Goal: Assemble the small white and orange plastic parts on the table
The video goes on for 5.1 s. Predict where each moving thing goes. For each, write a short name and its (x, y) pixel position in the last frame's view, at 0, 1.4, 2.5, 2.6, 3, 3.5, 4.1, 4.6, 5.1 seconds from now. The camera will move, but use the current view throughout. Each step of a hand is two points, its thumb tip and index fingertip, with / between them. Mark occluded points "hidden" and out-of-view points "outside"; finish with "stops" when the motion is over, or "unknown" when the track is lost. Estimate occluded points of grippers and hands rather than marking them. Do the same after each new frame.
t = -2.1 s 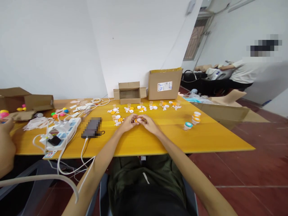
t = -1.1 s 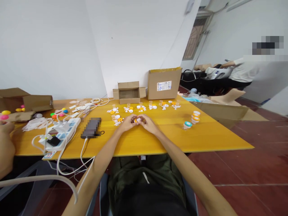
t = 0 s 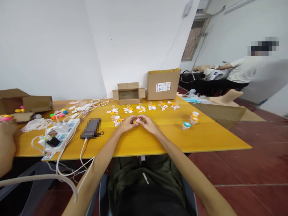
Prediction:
right hand: (136, 122)/(135, 119) (141, 120)/(139, 114) (138, 121)/(137, 119) (137, 122)/(136, 119) (135, 124)/(135, 120) stops

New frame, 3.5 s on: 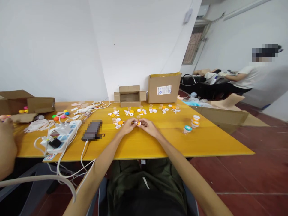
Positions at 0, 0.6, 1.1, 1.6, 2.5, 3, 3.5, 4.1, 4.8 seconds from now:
left hand: (139, 123)/(138, 124) (138, 124)/(138, 125) (138, 124)/(139, 124) (138, 124)/(139, 125) (139, 124)/(138, 123) (134, 123)/(133, 122) (132, 123)/(130, 125) (130, 124)/(126, 128) (130, 126)/(129, 128)

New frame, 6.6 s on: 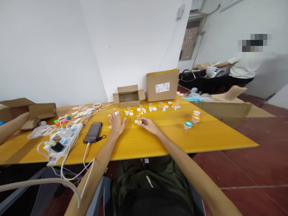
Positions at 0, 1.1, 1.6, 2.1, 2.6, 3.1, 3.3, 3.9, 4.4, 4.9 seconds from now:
orange plastic ring housing: (140, 122) (140, 122) (141, 121) (145, 120) hidden hidden hidden hidden hidden hidden
left hand: (125, 118)/(121, 113) (139, 124)/(140, 124) (136, 123)/(138, 122) (134, 122)/(135, 120) (134, 123)/(136, 121) (134, 123)/(135, 120) (134, 123)/(136, 121) (135, 123)/(136, 120) (139, 122)/(137, 120) (139, 123)/(139, 120)
right hand: (136, 125)/(136, 122) (137, 125)/(135, 123) (138, 124)/(138, 122) (144, 123)/(142, 120) (141, 123)/(138, 120) (139, 124)/(136, 122) (141, 123)/(138, 122) (145, 123)/(144, 121) (138, 124)/(137, 124) (140, 122)/(139, 124)

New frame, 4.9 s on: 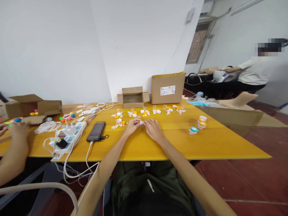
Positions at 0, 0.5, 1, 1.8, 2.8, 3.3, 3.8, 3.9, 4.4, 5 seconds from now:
left hand: (143, 124)/(142, 122) (145, 125)/(143, 123) (145, 126)/(143, 124) (146, 126)/(144, 124) (140, 124)/(141, 123) (136, 123)/(138, 125) (144, 123)/(144, 123) stops

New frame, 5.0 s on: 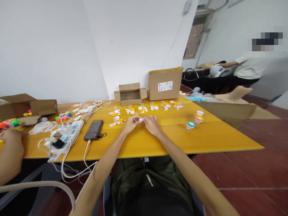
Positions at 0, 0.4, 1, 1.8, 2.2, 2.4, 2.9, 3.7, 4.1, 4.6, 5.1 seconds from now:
left hand: (142, 122)/(142, 119) (142, 122)/(143, 120) (142, 122)/(142, 120) (138, 122)/(141, 121) (136, 124)/(139, 121) (130, 121)/(133, 121) (124, 121)/(125, 123) (120, 122)/(121, 120) (135, 122)/(137, 122) (141, 125)/(144, 125) (125, 118)/(125, 118)
right hand: (142, 119)/(141, 124) (142, 118)/(142, 124) (142, 119)/(141, 124) (143, 118)/(142, 122) (142, 121)/(142, 123) (142, 121)/(141, 123) (141, 121)/(141, 123) (148, 119)/(148, 118) (147, 119)/(146, 119) stops

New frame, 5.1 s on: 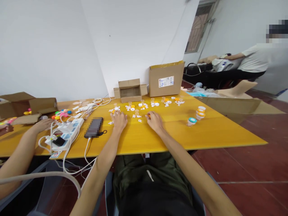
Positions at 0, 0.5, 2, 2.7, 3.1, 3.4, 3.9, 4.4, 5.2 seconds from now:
orange plastic ring housing: hidden hidden (143, 121) (141, 121) (141, 119) (141, 117) (141, 117) (141, 116) (137, 112)
white plastic gear assembly: (140, 121) (140, 121) hidden hidden hidden hidden hidden hidden (143, 116)
left hand: (125, 115)/(125, 115) (125, 116)/(123, 117) (137, 120)/(139, 121) (142, 124)/(143, 120) (143, 121)/(143, 119) (142, 119)/(143, 116) (142, 119)/(142, 116) (142, 119)/(142, 116) (137, 113)/(139, 112)
right hand: (146, 116)/(145, 116) (146, 116)/(145, 116) (144, 117)/(140, 116) (143, 117)/(140, 116) (140, 116)/(141, 117) (140, 115)/(140, 116) (140, 115)/(141, 116) stops

